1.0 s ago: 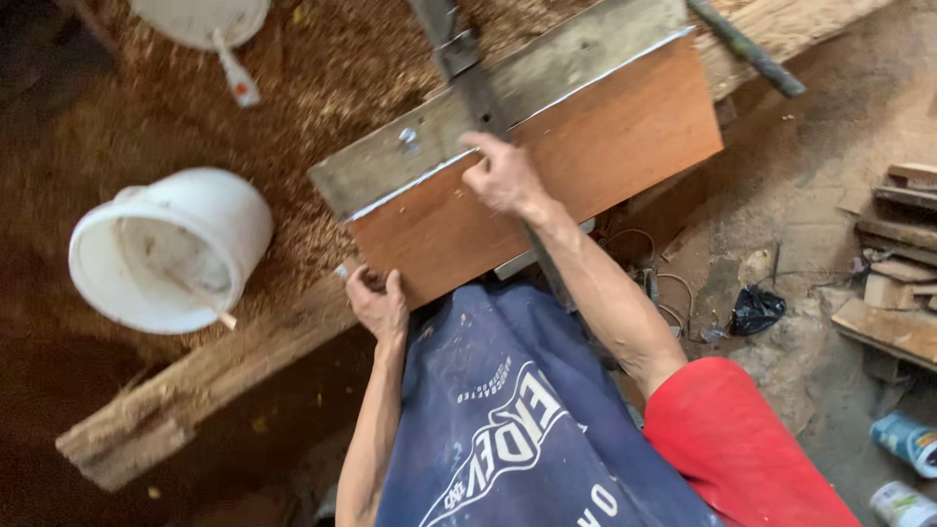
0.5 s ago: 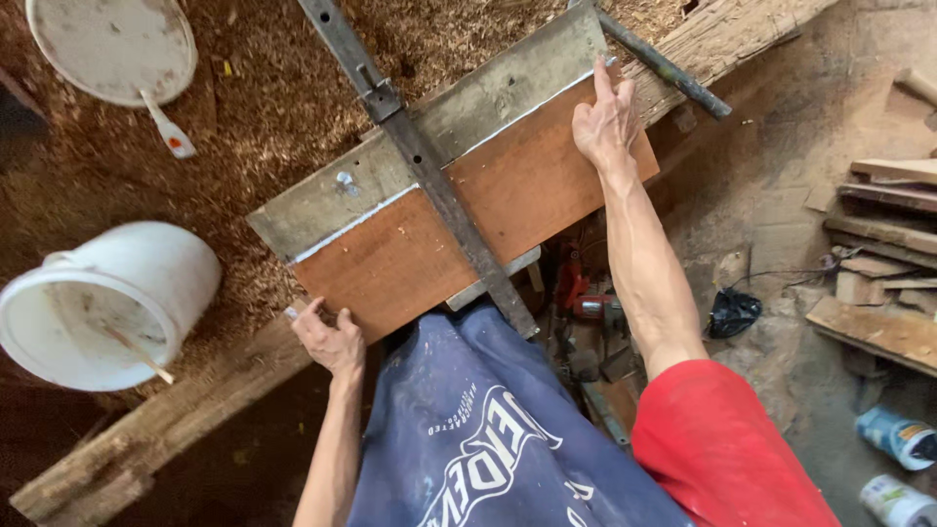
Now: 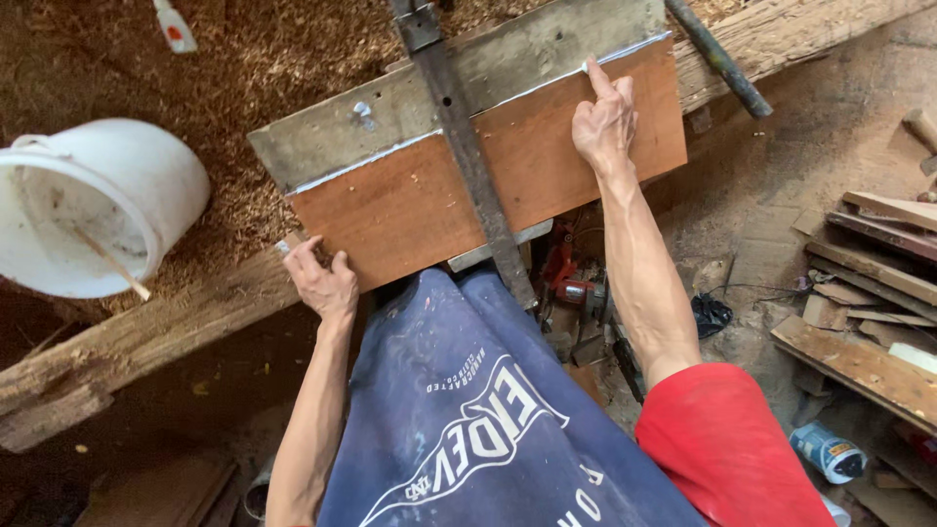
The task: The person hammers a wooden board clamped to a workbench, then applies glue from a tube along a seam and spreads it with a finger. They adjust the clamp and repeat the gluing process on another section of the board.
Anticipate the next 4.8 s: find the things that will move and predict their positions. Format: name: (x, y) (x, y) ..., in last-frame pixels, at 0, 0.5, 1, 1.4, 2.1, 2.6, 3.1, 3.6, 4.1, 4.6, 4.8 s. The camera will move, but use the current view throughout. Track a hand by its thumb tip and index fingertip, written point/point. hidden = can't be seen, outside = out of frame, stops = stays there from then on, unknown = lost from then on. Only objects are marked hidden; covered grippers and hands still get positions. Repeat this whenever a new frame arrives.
right hand: (592, 107)/(593, 60) (524, 133)/(512, 91) (465, 129)/(444, 88) (378, 155)/(380, 83) (405, 140)/(378, 97) (405, 149)/(375, 107) (396, 154)/(358, 104) (399, 158)/(378, 101) (387, 184)/(388, 156) (331, 235)/(317, 189) (394, 207)/(377, 174)

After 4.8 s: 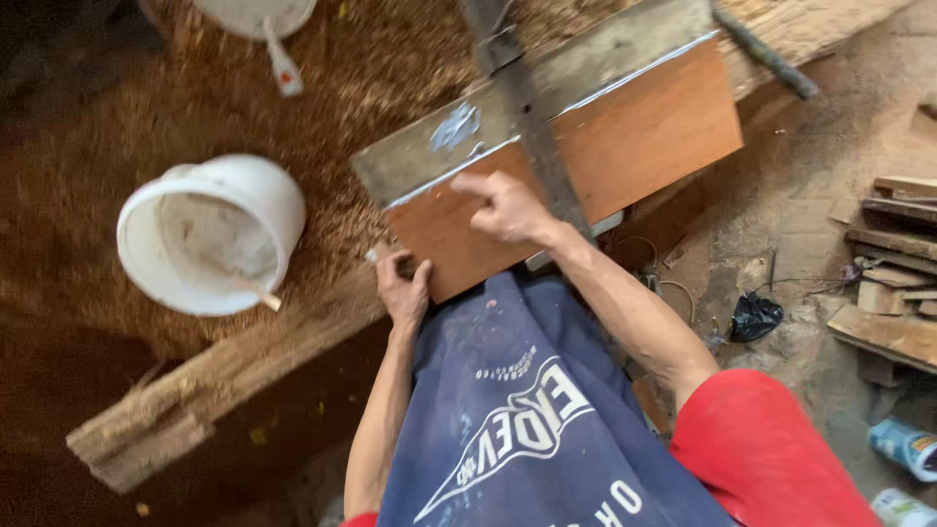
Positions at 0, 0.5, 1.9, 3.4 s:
glued wooden boards in a bar clamp: (556, 141) (556, 141) (556, 141) (482, 137)
left hand: (426, 263)/(409, 255) (424, 257)/(409, 252) (385, 253)/(372, 242) (282, 167)/(303, 173)
right hand: (490, 209)/(470, 181) (696, 101)/(706, 47) (432, 180)/(445, 121) (435, 262)/(428, 254)

